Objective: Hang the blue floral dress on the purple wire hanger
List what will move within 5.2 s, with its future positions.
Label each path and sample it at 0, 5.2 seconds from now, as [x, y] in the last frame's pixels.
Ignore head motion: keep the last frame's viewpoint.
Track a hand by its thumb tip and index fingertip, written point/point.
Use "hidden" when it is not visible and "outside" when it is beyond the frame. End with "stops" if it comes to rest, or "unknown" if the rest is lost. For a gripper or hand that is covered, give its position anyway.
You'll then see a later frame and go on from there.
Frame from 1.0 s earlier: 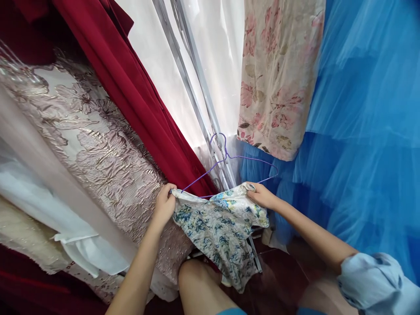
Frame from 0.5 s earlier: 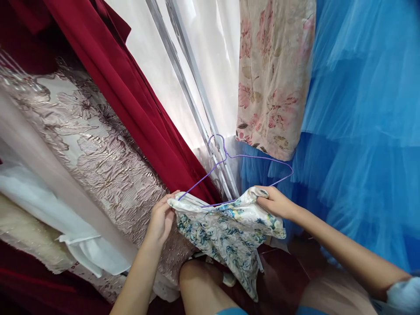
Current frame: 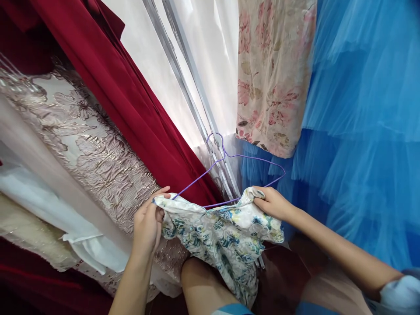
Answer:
blue floral dress: [220, 238] [222, 225]
purple wire hanger: [225, 166] [213, 159]
right hand: [257, 200]/[257, 202] [248, 242]/[259, 250]

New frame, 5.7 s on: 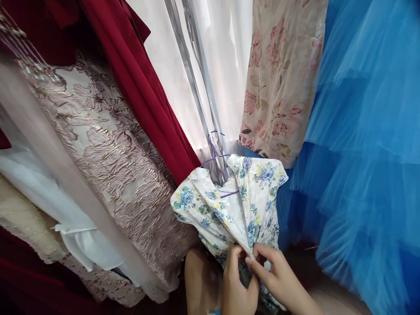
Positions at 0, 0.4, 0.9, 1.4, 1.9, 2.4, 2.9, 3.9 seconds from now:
left hand: [250, 263]/[248, 251] [244, 262]/[246, 270] [243, 262]/[244, 272] [241, 260]/[242, 270] [242, 261]/[243, 270] [240, 262]/[240, 271] [232, 255]/[232, 252] [248, 261]/[246, 271]
right hand: [247, 258]/[258, 270] [251, 254]/[248, 265] [238, 207]/[235, 211] [242, 238]/[236, 237] [244, 236]/[240, 237] [244, 240]/[241, 242] [239, 249]/[234, 254] [228, 171]/[223, 173]

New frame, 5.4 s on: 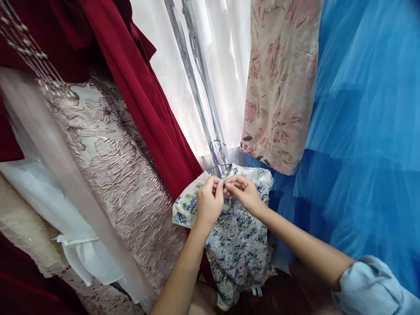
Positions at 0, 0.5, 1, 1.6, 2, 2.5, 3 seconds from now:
blue floral dress: [235, 232] [236, 232] [232, 227] [231, 222] [231, 225] [252, 262] [257, 243]
left hand: [224, 182]/[225, 186] [225, 187]/[226, 192] [197, 165]/[201, 170] [208, 176]/[209, 177] [172, 190]/[172, 189] [232, 212]/[232, 215] [225, 243]/[227, 248]
right hand: [226, 185]/[226, 186] [227, 192]/[228, 194] [227, 195]/[231, 204] [229, 195]/[233, 204] [229, 215]/[232, 224] [234, 250]/[227, 234] [254, 188]/[252, 188]

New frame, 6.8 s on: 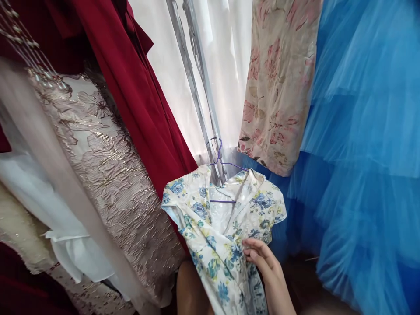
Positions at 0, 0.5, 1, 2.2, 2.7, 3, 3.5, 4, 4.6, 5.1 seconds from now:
blue floral dress: [223, 238] [233, 235] [230, 226] [233, 219] [237, 221] [235, 203] [257, 212] [255, 226] [261, 219] [266, 258]
right hand: [252, 249]/[246, 243] [234, 282]/[231, 299] [245, 239]/[248, 248] [227, 175]/[227, 181] [232, 184]/[234, 189] [241, 203]/[244, 208] [245, 227]/[246, 230] [246, 208]/[243, 206] [249, 239]/[250, 239] [277, 225]/[264, 216]

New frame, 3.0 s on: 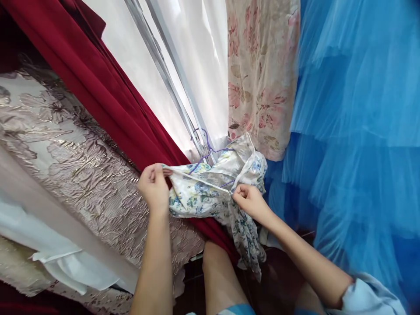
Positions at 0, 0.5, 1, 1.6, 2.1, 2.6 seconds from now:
blue floral dress: [226, 197] [252, 201] [250, 217] [256, 208] [264, 247] [231, 243]
left hand: [161, 165]/[164, 166] [213, 205]/[213, 208] [231, 199]/[237, 189] [247, 197]/[251, 189] [231, 231]/[235, 239] [198, 251]/[198, 260]
right hand: [234, 195]/[237, 201] [242, 218]/[243, 220] [239, 200]/[236, 199] [244, 231]/[246, 230] [271, 214]/[258, 206] [239, 173]/[235, 170]

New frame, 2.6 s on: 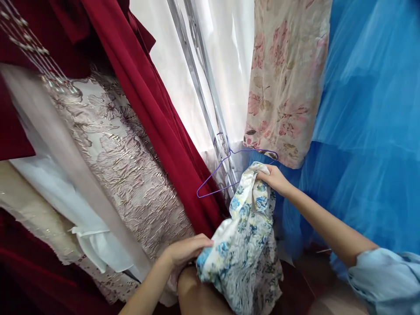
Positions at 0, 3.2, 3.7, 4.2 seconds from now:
blue floral dress: [246, 241] hidden [227, 227] [231, 229]
purple wire hanger: [231, 162] hidden hidden [221, 165]

